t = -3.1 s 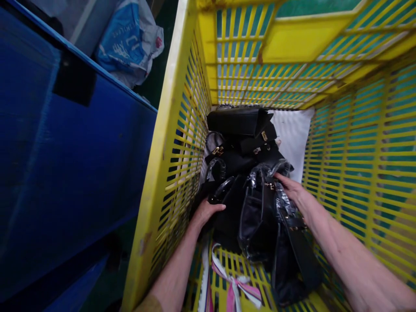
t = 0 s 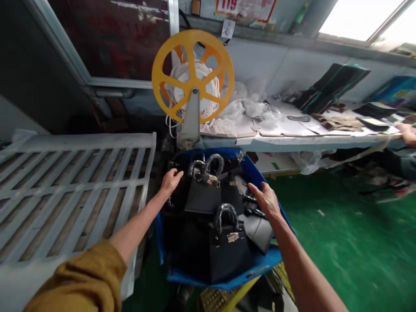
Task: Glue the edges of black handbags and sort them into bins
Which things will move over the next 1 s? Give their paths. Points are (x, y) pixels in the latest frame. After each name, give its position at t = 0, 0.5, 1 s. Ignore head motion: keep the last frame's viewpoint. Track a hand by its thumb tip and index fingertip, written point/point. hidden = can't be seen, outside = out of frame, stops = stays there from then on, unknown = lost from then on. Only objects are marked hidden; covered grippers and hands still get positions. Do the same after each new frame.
black handbag with wrapped handles: (229, 251) (225, 249) (226, 243)
black handbag with wrapped handles: (203, 193) (225, 187) (238, 191)

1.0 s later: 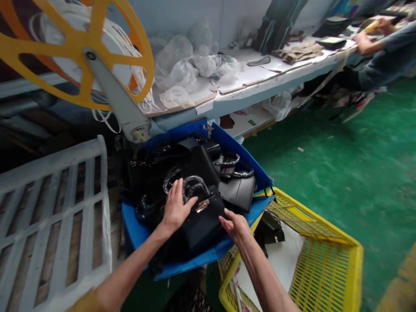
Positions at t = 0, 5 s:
right hand: (224, 207)/(226, 207) (263, 247)/(264, 249)

